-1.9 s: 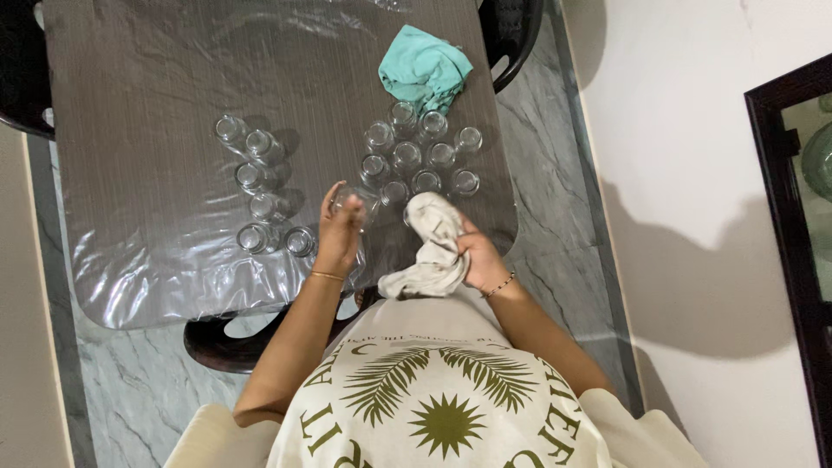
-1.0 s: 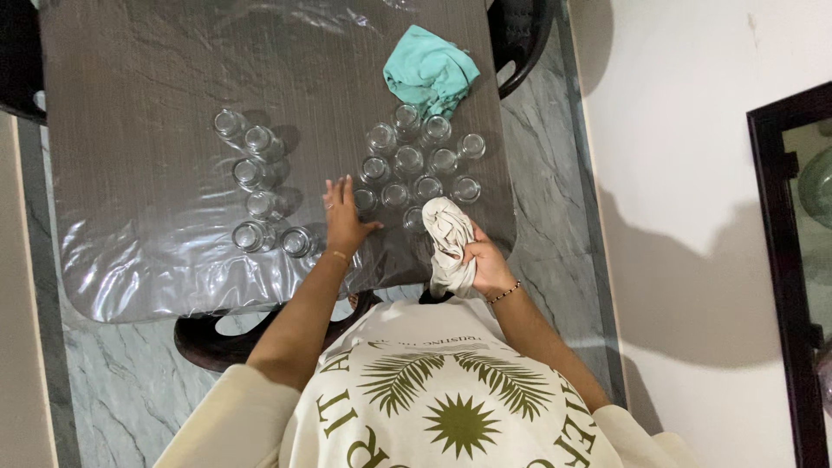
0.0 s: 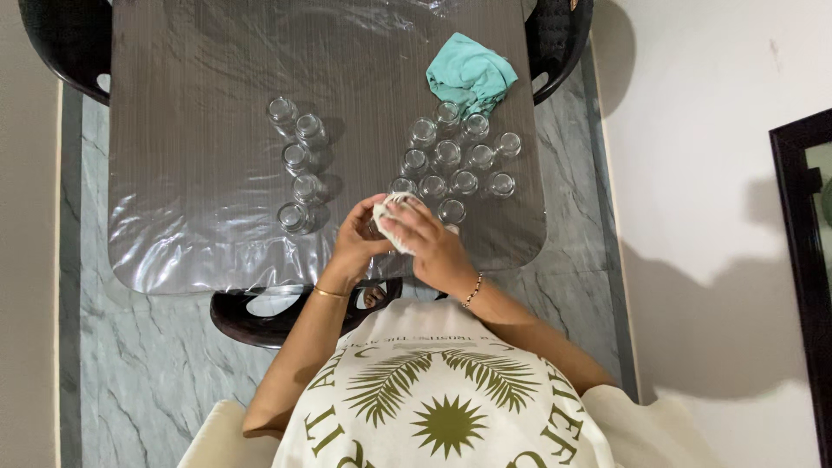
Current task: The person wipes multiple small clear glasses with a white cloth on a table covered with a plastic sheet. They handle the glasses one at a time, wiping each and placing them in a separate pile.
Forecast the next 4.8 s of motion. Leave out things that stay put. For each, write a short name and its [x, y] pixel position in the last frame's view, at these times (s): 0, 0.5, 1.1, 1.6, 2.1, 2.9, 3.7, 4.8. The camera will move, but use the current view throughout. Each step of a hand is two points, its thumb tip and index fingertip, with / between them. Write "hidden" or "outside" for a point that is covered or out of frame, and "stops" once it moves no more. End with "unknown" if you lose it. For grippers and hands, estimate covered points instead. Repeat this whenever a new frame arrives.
white cloth: [394, 218] [384, 217] [411, 213] [392, 224] [367, 251] [388, 252] [420, 278] [390, 218]
small clear glass: [376, 224] [376, 235] [393, 229] [365, 200] [361, 196] [392, 203] [396, 216] [441, 199]
small clear glass: [294, 217] [294, 217] [294, 217] [294, 217] [294, 217] [294, 217] [294, 217] [285, 176]
left hand: [398, 241]/[386, 198] [363, 212]/[383, 194] [387, 194]/[386, 192] [350, 175]/[367, 185] [330, 179]/[366, 161] [392, 196]/[406, 199] [410, 234]/[396, 199] [312, 216]/[293, 199]
right hand: [415, 243]/[384, 222] [405, 253]/[386, 219] [417, 244]/[418, 195] [399, 249]/[386, 220] [374, 265]/[369, 200] [407, 249]/[387, 211] [441, 283]/[423, 270] [403, 240]/[389, 191]

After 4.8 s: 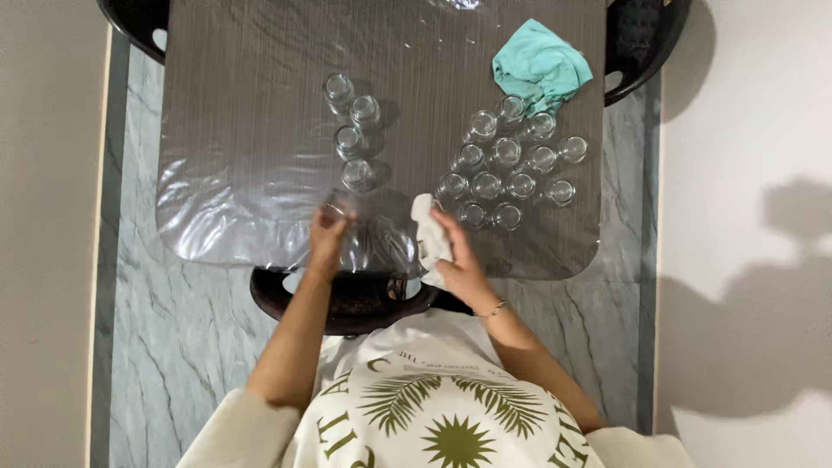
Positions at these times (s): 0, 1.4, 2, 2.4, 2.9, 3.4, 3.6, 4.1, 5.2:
white cloth: [430, 238] [423, 259] [413, 246] [405, 249] [419, 246] [426, 250] [427, 269] [447, 277] [412, 217]
small clear glass: [338, 209] [414, 272] [409, 235] [422, 260] [436, 238] [446, 227] [447, 222] [443, 197] [460, 214]
small clear glass: [356, 174] [356, 174] [356, 174] [356, 174] [356, 174] [356, 174] [356, 174] [356, 174] [391, 205]
left hand: [351, 216]/[334, 195] [403, 221]/[410, 204] [389, 188]/[414, 198] [398, 210]/[421, 188] [420, 214]/[432, 189] [443, 224]/[441, 202] [449, 224]/[443, 196] [444, 224]/[440, 186] [374, 206]/[390, 195]
right hand: [440, 262]/[434, 212] [427, 270]/[431, 218] [423, 265]/[426, 251] [407, 277]/[400, 236] [416, 272]/[418, 225] [422, 269]/[431, 221] [444, 275]/[444, 227] [464, 295]/[455, 257] [423, 245]/[415, 210]

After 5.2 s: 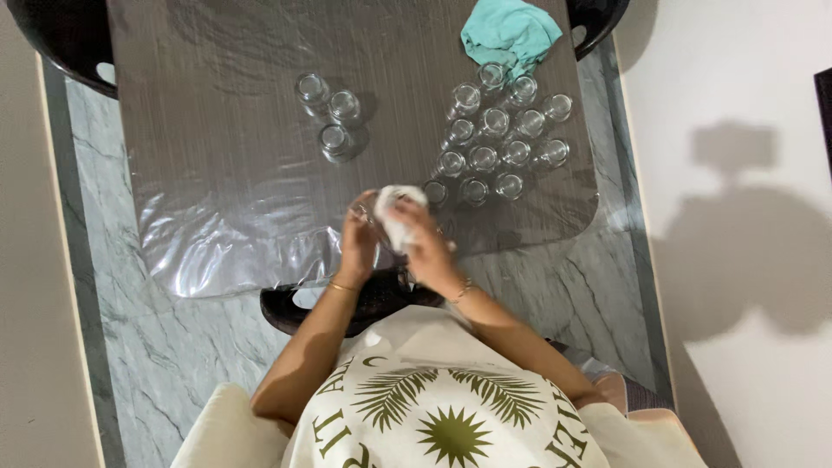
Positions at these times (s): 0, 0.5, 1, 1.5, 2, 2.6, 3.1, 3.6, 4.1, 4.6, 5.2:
white cloth: [395, 214] [403, 230] [418, 235] [395, 251] [405, 244] [417, 244] [407, 239] [407, 219] [403, 228] [412, 241] [393, 238]
small clear glass: [368, 212] [381, 230] [383, 225] [402, 221] [409, 213] [374, 149] [410, 167] stops
small clear glass: [335, 140] [335, 140] [335, 140] [335, 140] [335, 140] [335, 140] [335, 140] [334, 166] [367, 219] [381, 235] [397, 235]
left hand: [355, 212]/[369, 197] [357, 200]/[365, 202] [359, 198]/[379, 196] [385, 198]/[392, 180] [402, 199]/[402, 177] [396, 161]/[374, 138] [378, 152]/[333, 127] [356, 188]/[332, 159] [386, 238]/[365, 185] [372, 218]/[378, 204] [368, 204]/[386, 195]
right hand: [413, 239]/[396, 208] [414, 250]/[402, 207] [429, 245]/[424, 204] [399, 265]/[387, 216] [411, 257]/[399, 211] [429, 257]/[415, 220] [420, 254]/[410, 217] [417, 228]/[413, 182] [420, 238]/[395, 207] [418, 254]/[406, 211] [397, 266]/[386, 228]

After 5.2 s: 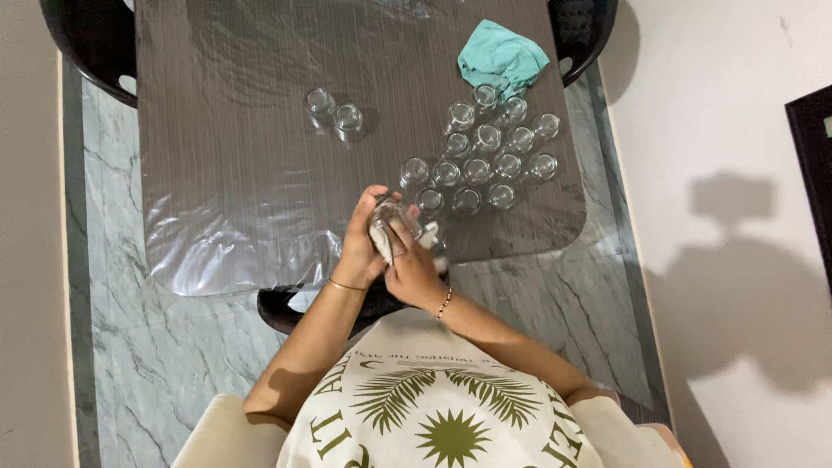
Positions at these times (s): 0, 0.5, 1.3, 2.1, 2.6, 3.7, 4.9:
white cloth: [389, 238] [415, 240] [394, 255] [400, 246] [399, 243] [395, 257] [423, 228]
small clear glass: [393, 220] [405, 215] [381, 188] [395, 133] [415, 136] stops
small clear glass: [348, 120] [348, 120] [348, 120] [348, 120] [341, 133] [398, 187] [368, 184]
left hand: [366, 199]/[383, 193] [379, 189]/[390, 182] [378, 189]/[388, 180] [410, 164]/[393, 135] [356, 161]/[348, 130] [374, 165]/[389, 178] [337, 175]/[360, 169]
right hand: [391, 266]/[382, 226] [399, 259]/[385, 213] [406, 268]/[391, 217] [413, 262]/[401, 225] [410, 259]/[399, 219] [408, 237]/[385, 214] [434, 244]/[428, 190]

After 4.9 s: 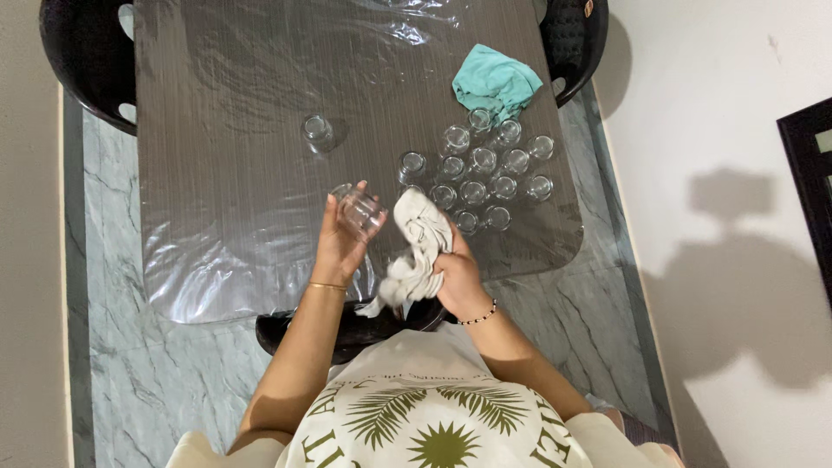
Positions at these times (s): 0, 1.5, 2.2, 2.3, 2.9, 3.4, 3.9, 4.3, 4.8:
white cloth: [417, 247] [407, 262] [400, 263] [401, 263] [401, 257] [394, 232] [406, 240] [410, 264] [415, 256]
small clear glass: [359, 211] [368, 169] [386, 175] stops
small clear glass: [316, 131] [316, 131] [316, 131] [305, 122] [350, 208] [372, 233] [383, 229] [408, 224] [379, 240]
left hand: [330, 195]/[354, 188] [386, 190]/[364, 148] [331, 144]/[283, 109] [323, 150]/[290, 121] [374, 233]/[352, 203] [394, 258]/[377, 222] [393, 239]/[379, 204] [393, 220]/[389, 193] [350, 205]/[365, 205]
right hand: [429, 263]/[422, 209] [423, 265]/[402, 235] [412, 271]/[389, 238] [412, 269]/[390, 238] [411, 257]/[389, 226] [410, 246]/[383, 231] [414, 260]/[402, 207] [417, 255]/[426, 196] [423, 245]/[435, 211]

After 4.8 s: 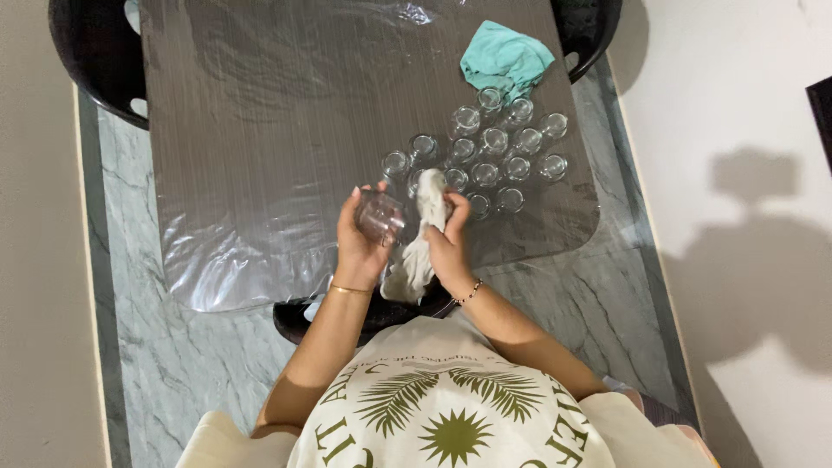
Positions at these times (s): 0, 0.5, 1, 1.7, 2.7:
white cloth: [421, 241] [393, 236] [397, 235] [410, 277] [398, 260]
small clear glass: [381, 217] [392, 218] [392, 214] [405, 210] [377, 211]
left hand: [356, 190]/[370, 191] [360, 195]/[384, 182] [383, 198]/[387, 181] [400, 213]/[398, 173] [387, 207]/[376, 189]
right hand: [429, 230]/[440, 195] [391, 264]/[377, 228] [396, 260]/[381, 223] [414, 265]/[403, 212] [396, 263]/[385, 223]

